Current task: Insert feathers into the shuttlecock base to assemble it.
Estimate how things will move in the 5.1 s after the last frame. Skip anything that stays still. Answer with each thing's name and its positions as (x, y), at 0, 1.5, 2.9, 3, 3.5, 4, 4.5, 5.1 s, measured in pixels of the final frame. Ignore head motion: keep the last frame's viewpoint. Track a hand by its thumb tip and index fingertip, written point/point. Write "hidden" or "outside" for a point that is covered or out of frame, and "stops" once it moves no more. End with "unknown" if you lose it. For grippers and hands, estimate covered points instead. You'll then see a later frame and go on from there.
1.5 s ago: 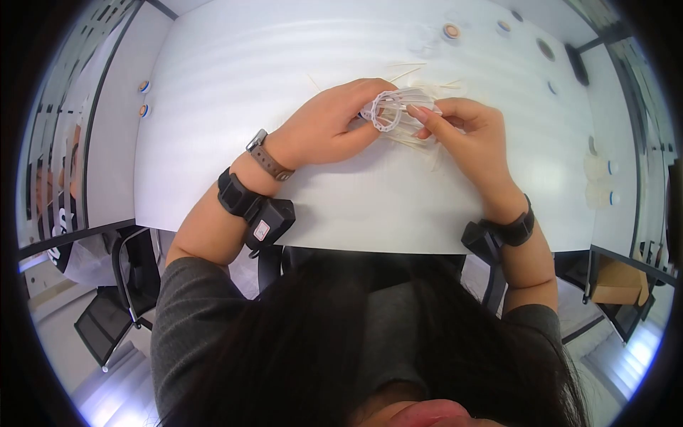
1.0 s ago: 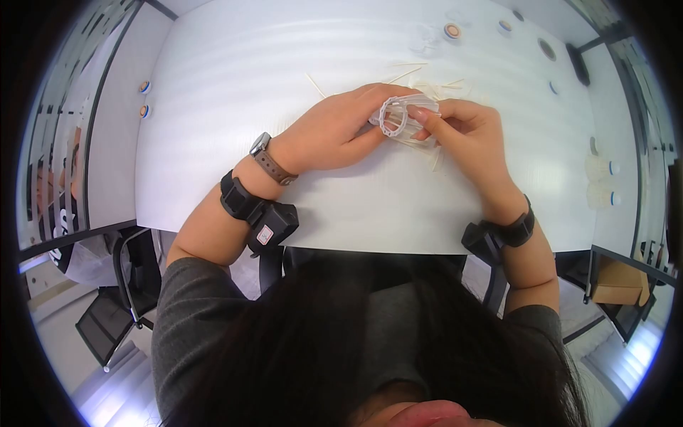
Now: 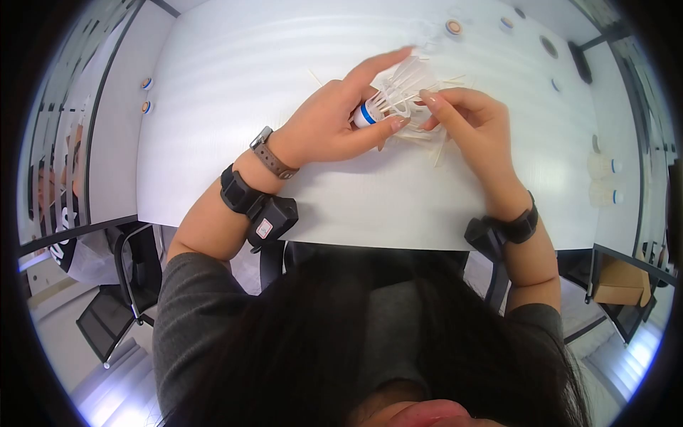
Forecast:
left hand: (390, 125)/(399, 61) (396, 119)/(396, 51) (398, 120)/(399, 49) (396, 119)/(401, 52) (399, 119)/(398, 48) (394, 114)/(399, 52) (396, 120)/(404, 59) (393, 110)/(404, 60)
right hand: (425, 101)/(420, 100) (432, 107)/(429, 100) (431, 105)/(416, 90) (431, 106)/(417, 90) (438, 107)/(422, 86) (442, 98)/(430, 81) (451, 99)/(428, 81) (443, 111)/(430, 76)

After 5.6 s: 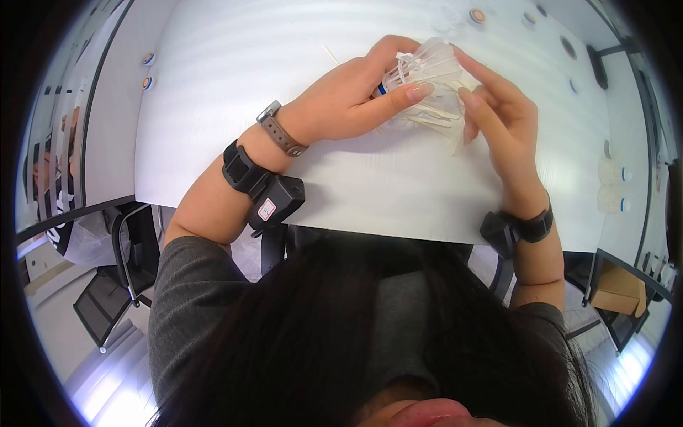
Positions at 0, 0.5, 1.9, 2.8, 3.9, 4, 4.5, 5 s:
partly assembled shuttlecock with blue-banded base: (409, 72) (405, 67) (411, 73) (416, 82) (416, 85) (415, 85) (412, 78) (409, 74)
left hand: (424, 96)/(417, 57) (414, 87)/(415, 48) (418, 101)/(415, 55) (421, 116)/(417, 61) (421, 116)/(419, 50) (420, 115)/(417, 50) (419, 110)/(415, 42) (417, 105)/(411, 38)
right hand: (463, 98)/(453, 57) (465, 97)/(450, 72) (458, 92)/(449, 70) (454, 86)/(450, 79) (445, 90)/(445, 85) (443, 91)/(445, 86) (442, 100)/(442, 78) (448, 94)/(441, 74)

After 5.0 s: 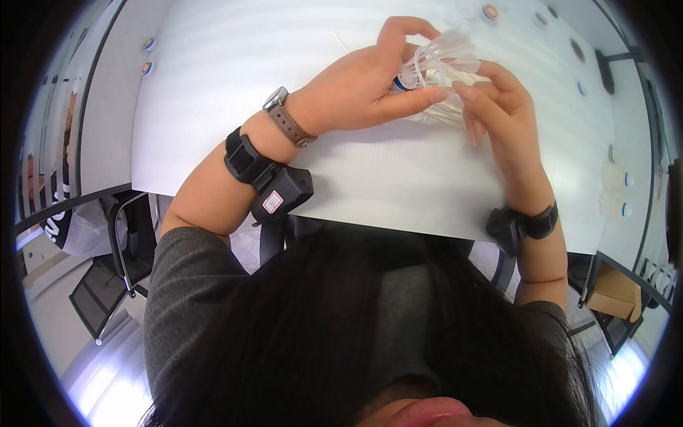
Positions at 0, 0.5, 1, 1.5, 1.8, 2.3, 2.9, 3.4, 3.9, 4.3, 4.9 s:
partly assembled shuttlecock with blue-banded base: (424, 66) (425, 70) (423, 64) (422, 64) (423, 68) (424, 63) (422, 60) (405, 30) (384, 20) (385, 45) (395, 55)
left hand: (430, 98)/(428, 30) (434, 102)/(432, 32) (425, 91)/(427, 30) (425, 90)/(427, 30) (427, 93)/(430, 32) (429, 90)/(430, 29) (428, 89)/(428, 24) (421, 54)/(403, 3) (417, 46)/outside (424, 64)/(418, 35) (426, 80)/(418, 61)
right hand: (463, 89)/(455, 68) (482, 86)/(479, 62) (471, 107)/(482, 37) (461, 115)/(474, 38) (461, 111)/(479, 39) (474, 95)/(484, 46) (476, 94)/(480, 47) (477, 86)/(477, 60) (446, 107)/(456, 75) (483, 83)/(468, 73) (472, 113)/(454, 52)

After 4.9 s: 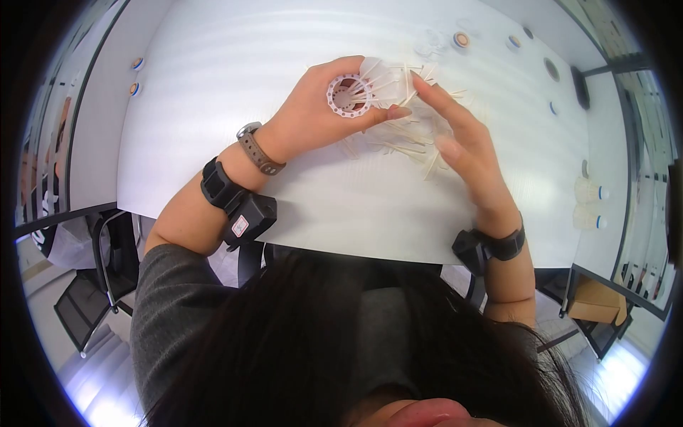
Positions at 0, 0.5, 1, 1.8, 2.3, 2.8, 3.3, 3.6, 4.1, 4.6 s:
partly assembled shuttlecock with blue-banded base: (360, 91) (365, 100) (373, 120) (373, 116) (357, 70) (373, 87) (381, 101) (383, 107) stops
white feather: (423, 82) (426, 99) (430, 114) (430, 114) (451, 110) (428, 106) (418, 109) (415, 113) stops
left hand: (388, 115)/(381, 96) (384, 122)/(379, 104) (387, 148)/(393, 119) (385, 141)/(390, 112) (394, 106)/(370, 70) (393, 116)/(383, 68) (394, 129)/(387, 83) (395, 136)/(391, 91) stops
right hand: (429, 147)/(416, 86) (441, 117)/(456, 104) (417, 111)/(423, 134) (422, 116)/(426, 127) (452, 112)/(451, 108) (434, 114)/(432, 102) (423, 118)/(421, 111) (415, 116)/(412, 117) unknown

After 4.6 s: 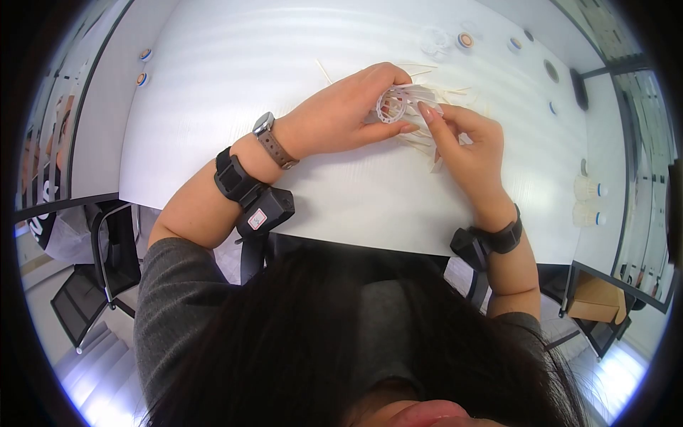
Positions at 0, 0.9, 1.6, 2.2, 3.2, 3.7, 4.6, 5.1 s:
partly assembled shuttlecock with blue-banded base: (398, 104) (399, 102) (401, 109) (398, 110) (368, 66) (363, 57) (384, 101) (384, 101)
left hand: (406, 130)/(404, 87) (408, 130)/(405, 86) (409, 138)/(411, 91) (405, 135)/(406, 91) (391, 84)/(376, 40) (392, 72)/(383, 53) (388, 113)/(388, 94) (389, 118)/(393, 92)
right hand: (423, 111)/(422, 112) (422, 110)/(422, 116) (416, 113)/(419, 128) (408, 110)/(413, 132) (405, 156)/(405, 121) (412, 151)/(415, 111) (456, 102)/(442, 101) (434, 105)/(429, 107)

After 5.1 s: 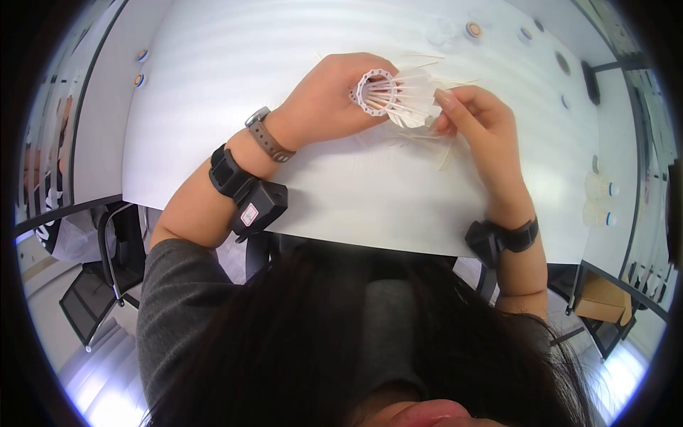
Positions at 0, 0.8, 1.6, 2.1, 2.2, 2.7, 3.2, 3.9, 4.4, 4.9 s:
partly assembled shuttlecock with blue-banded base: (387, 94) (387, 101) (387, 101) (389, 109) (388, 109) (389, 115) (391, 116) (394, 114) (392, 118) (393, 121)
white feather: (438, 96) (438, 95) (446, 97) (440, 116) (439, 116) (437, 113) (446, 106) (445, 103) (433, 110) (436, 111)
left hand: (392, 112)/(396, 84) (395, 114)/(396, 95) (392, 112)/(388, 94) (394, 117)/(390, 101) (395, 118)/(393, 101) (395, 121)/(394, 107) (392, 125)/(392, 107) (396, 124)/(395, 105) (394, 124)/(392, 111) (390, 124)/(387, 111)
right hand: (441, 97)/(436, 99) (441, 98)/(443, 112) (451, 98)/(454, 113) (430, 114)/(431, 120) (429, 115)/(432, 121) (430, 113)/(428, 124) (442, 103)/(443, 124) (446, 100)/(442, 119) (433, 112)/(436, 127) (440, 105)/(437, 122)

